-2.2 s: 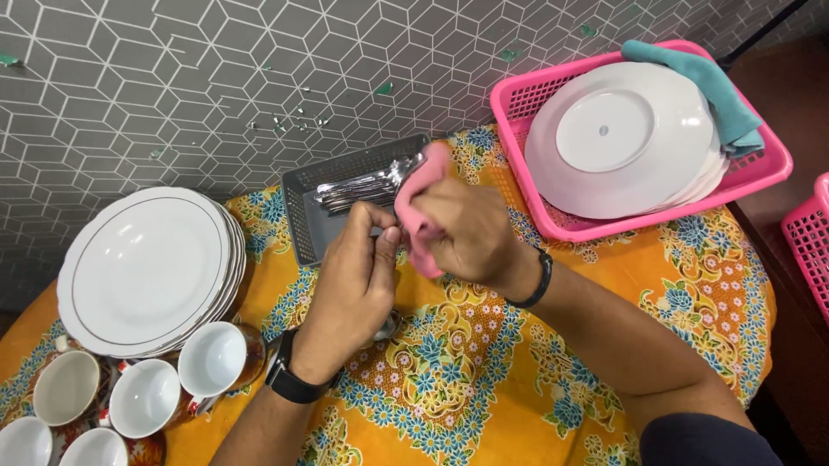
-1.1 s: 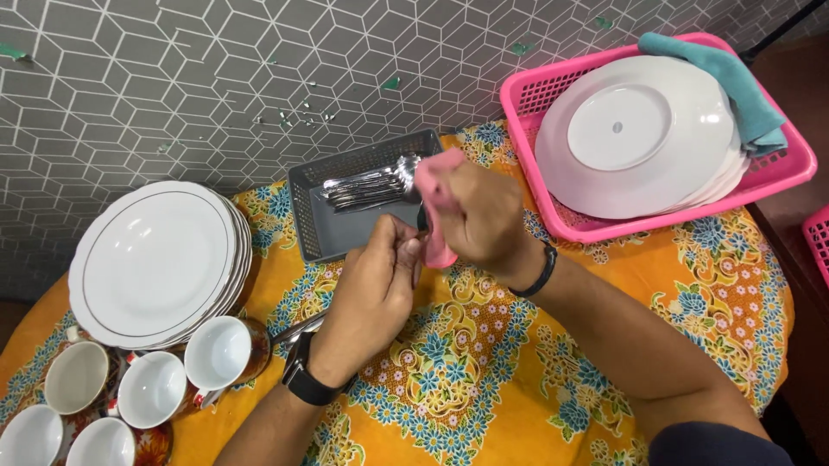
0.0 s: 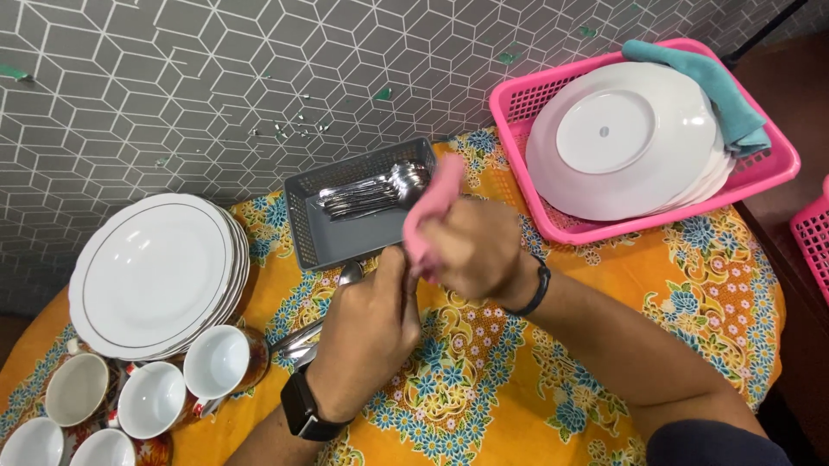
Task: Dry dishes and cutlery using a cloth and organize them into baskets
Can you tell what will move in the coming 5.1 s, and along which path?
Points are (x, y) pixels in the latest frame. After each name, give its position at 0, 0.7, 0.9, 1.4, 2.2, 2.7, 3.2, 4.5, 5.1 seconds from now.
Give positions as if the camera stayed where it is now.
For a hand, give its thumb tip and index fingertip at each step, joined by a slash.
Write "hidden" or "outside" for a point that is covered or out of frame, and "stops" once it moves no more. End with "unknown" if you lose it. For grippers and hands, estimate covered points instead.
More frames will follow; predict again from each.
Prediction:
pink cloth: (430, 214) (438, 211) (449, 184) (379, 207) (392, 200) (399, 166) (388, 185) (387, 190) (386, 209)
metal spoon: hidden hidden (415, 254) (395, 240) (369, 217) (382, 228) (381, 242) hidden hidden
left hand: (411, 281)/(411, 270) (420, 266)/(423, 270) (411, 265)/(430, 283) (396, 252)/(418, 268) (371, 227)/(385, 247) (387, 246)/(379, 260) (385, 250)/(376, 267) (376, 246)/(372, 257) (386, 248)/(388, 277)
right hand: (426, 246)/(427, 226) (421, 245)/(435, 238) (486, 148)/(483, 132) (422, 200)/(431, 199) (411, 216)/(402, 208) (411, 204)/(402, 205) (411, 204)/(395, 212) (392, 218)/(390, 219) (389, 224)/(377, 223)

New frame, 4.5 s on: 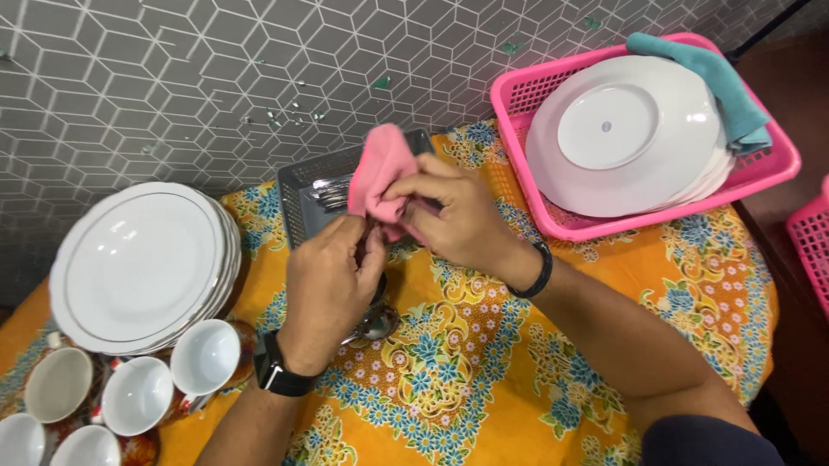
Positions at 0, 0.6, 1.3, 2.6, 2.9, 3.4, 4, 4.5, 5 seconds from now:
pink cloth: (382, 177) (382, 197) (374, 187) (374, 212) (364, 274) (376, 267) (478, 110) (448, 130) (406, 189)
metal spoon: hidden hidden (384, 178) (374, 150) (327, 199) (188, 185) (375, 187) hidden hidden
left hand: (372, 236)/(368, 247) (383, 237)/(385, 266) (376, 230)/(400, 251) (337, 203)/(342, 207) (329, 199)/(351, 212) (189, 186)/(224, 200) (372, 202)/(374, 206) (362, 209)/(354, 209) (315, 305)/(318, 298)
right hand: (388, 206)/(386, 207) (385, 212)/(372, 211) (382, 188)/(375, 196) (382, 224)/(378, 230) (362, 273)/(357, 283) (390, 262)/(376, 261) (504, 64)/(502, 63) (468, 89)/(463, 88) (399, 170)/(397, 148)

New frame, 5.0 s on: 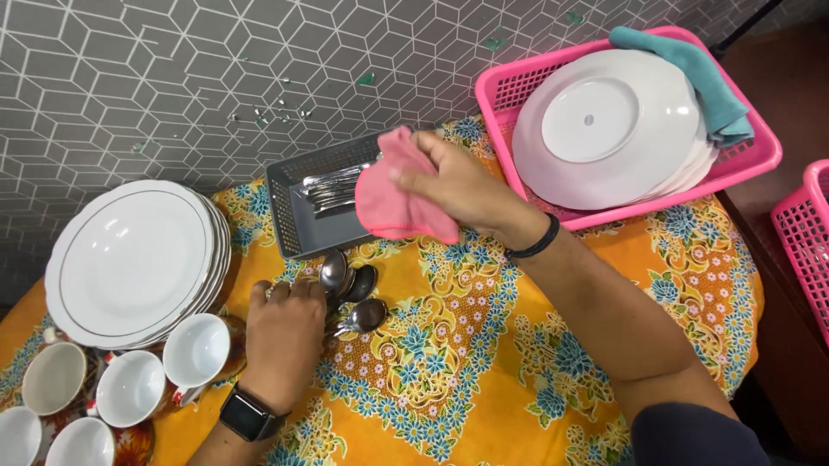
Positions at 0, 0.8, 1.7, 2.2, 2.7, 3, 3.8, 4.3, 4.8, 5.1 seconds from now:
pink cloth: (399, 192) (392, 161) (396, 173) (411, 190) (408, 189) (400, 192) (413, 193) (393, 180) (380, 195) (403, 181)
metal spoon: (325, 282) (328, 277) (324, 213) (336, 213) (348, 212) (354, 217) (366, 226) (331, 192) (329, 195) (357, 205)
left hand: (311, 307)/(313, 300) (297, 307)/(313, 293) (367, 239)/(373, 235) (376, 247)/(386, 236) (378, 245)/(379, 247) (374, 259)/(379, 243) (388, 248)/(386, 250) (356, 208)/(367, 220) (361, 213)/(373, 228) (374, 230)/(373, 238)
right hand: (392, 174)/(391, 152) (415, 115)/(399, 121) (398, 193)/(405, 198) (392, 239)/(399, 205) (413, 197)/(417, 212) (395, 215)/(426, 231) (408, 200)/(422, 207) (413, 159)/(393, 145) (381, 192)/(379, 180) (400, 161)/(400, 154)

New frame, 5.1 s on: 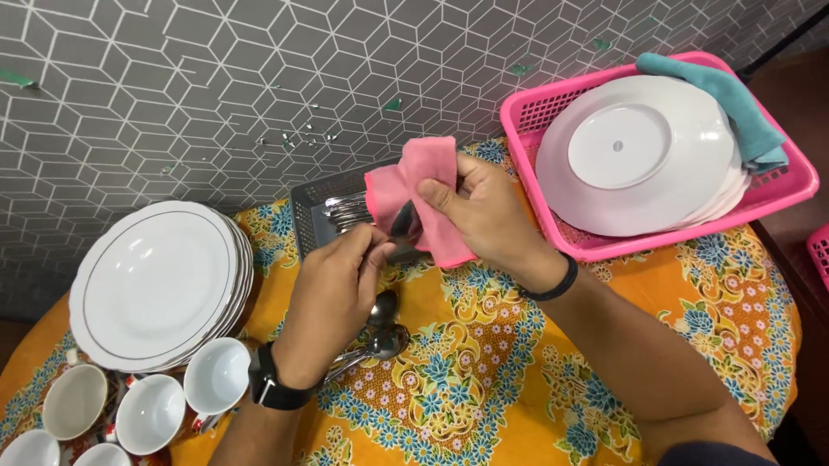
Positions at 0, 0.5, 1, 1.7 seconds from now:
pink cloth: (421, 197) (443, 158) (392, 203) (406, 178)
metal spoon: (394, 233) (365, 224) (368, 229) (372, 235)
left hand: (392, 245)/(390, 253) (364, 233)/(367, 240) (384, 240)/(381, 240) (366, 252)/(368, 247)
right hand: (419, 177)/(419, 170) (470, 145)/(464, 116) (385, 213)/(393, 215) (409, 206)/(392, 200)

